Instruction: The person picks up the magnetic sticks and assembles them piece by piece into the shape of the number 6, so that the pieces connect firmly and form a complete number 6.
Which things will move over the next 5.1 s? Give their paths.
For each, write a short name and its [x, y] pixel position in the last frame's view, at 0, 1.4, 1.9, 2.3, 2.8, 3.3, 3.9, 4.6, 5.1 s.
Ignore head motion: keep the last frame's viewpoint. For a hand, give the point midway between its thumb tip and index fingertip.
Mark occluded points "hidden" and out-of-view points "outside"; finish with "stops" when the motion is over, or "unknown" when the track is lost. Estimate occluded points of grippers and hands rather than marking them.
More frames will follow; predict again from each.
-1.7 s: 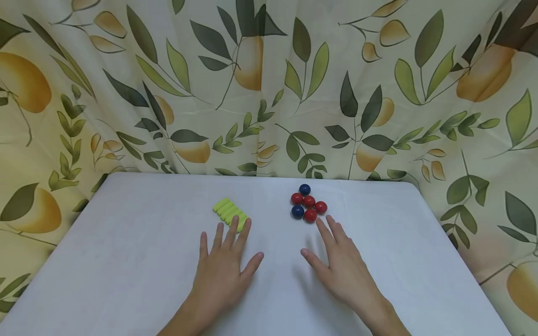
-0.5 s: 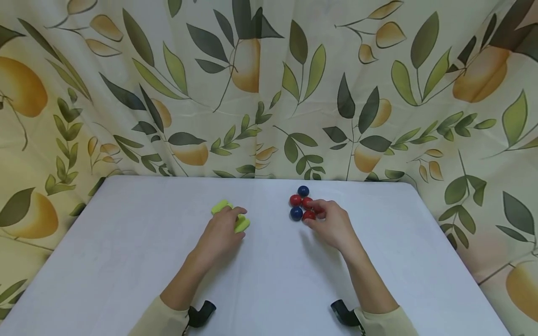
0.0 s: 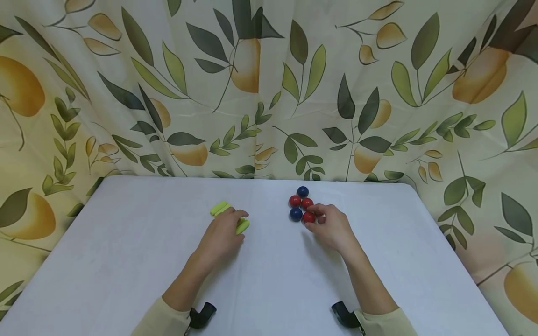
lime green magnetic stick: [241, 227] [245, 234] [247, 235] [251, 235] [258, 234] [265, 233] [272, 233] [275, 233] [277, 233]
red magnetic ball: [308, 218] [312, 224] [312, 224] [312, 224] [308, 227] [304, 228] [299, 233] [294, 234] [294, 235]
left hand: [254, 227] [254, 233] [255, 234] [259, 236] [269, 233] [276, 232] [282, 232] [286, 232] [288, 232]
right hand: [317, 217] [319, 221] [319, 222] [320, 223] [315, 225] [311, 227] [306, 230] [302, 232] [302, 232]

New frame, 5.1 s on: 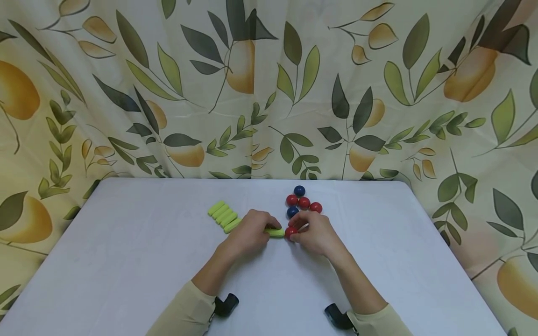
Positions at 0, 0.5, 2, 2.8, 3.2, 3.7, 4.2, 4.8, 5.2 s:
blue magnetic ball: [293, 213] [293, 213] [293, 213] [293, 213] [293, 213] [295, 212] [288, 215] [283, 214] [269, 216]
left hand: [285, 231] [284, 231] [275, 227] [286, 214] [295, 212] [303, 212] [298, 213] [295, 215] [283, 218]

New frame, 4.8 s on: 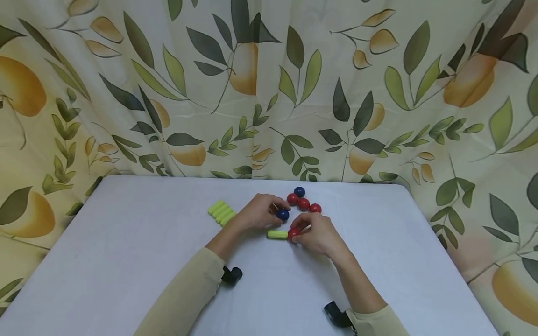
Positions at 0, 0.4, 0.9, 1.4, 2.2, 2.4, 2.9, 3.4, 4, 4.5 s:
blue magnetic ball: [282, 215] [269, 216] [259, 225] [257, 225] [256, 228] stops
left hand: [295, 216] [282, 218] [272, 226] [269, 227] [269, 229] [270, 230] [271, 231] [271, 231] [256, 222] [250, 221]

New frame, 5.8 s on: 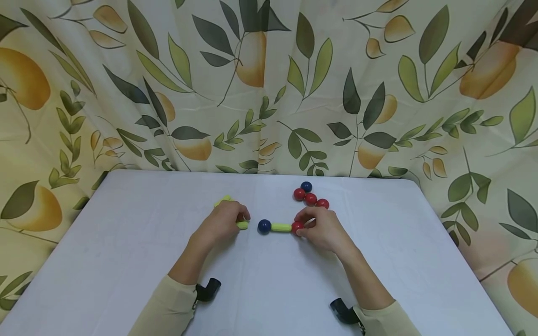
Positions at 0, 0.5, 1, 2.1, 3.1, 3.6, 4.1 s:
lime green magnetic stick: [240, 225] [242, 228] [244, 236] [262, 244] stops
left hand: [253, 224] [254, 227] [257, 235] [272, 242] stops

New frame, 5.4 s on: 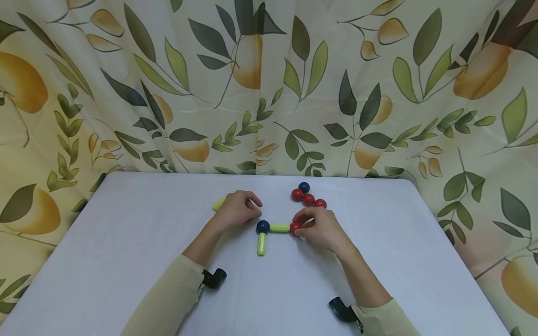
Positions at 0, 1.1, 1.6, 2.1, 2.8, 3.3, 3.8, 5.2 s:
red magnetic ball: [297, 195] [297, 195] [297, 196] [295, 197] [277, 199] [259, 211] [255, 226] [258, 263]
left hand: [270, 210] [308, 194] [309, 196] [306, 196] [289, 200] [271, 211] [266, 227] [269, 264]

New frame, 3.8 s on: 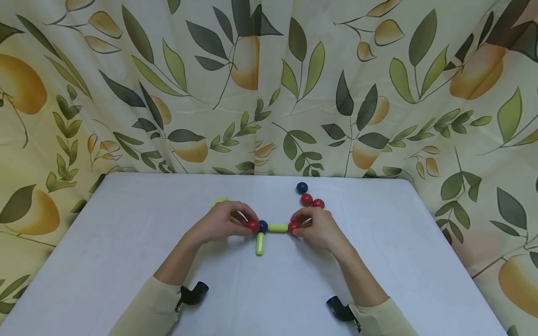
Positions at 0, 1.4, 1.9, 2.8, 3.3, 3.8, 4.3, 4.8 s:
red magnetic ball: [253, 226] [256, 262] stops
left hand: [264, 227] [267, 263] [269, 261] [269, 258] [268, 244] [272, 229] stops

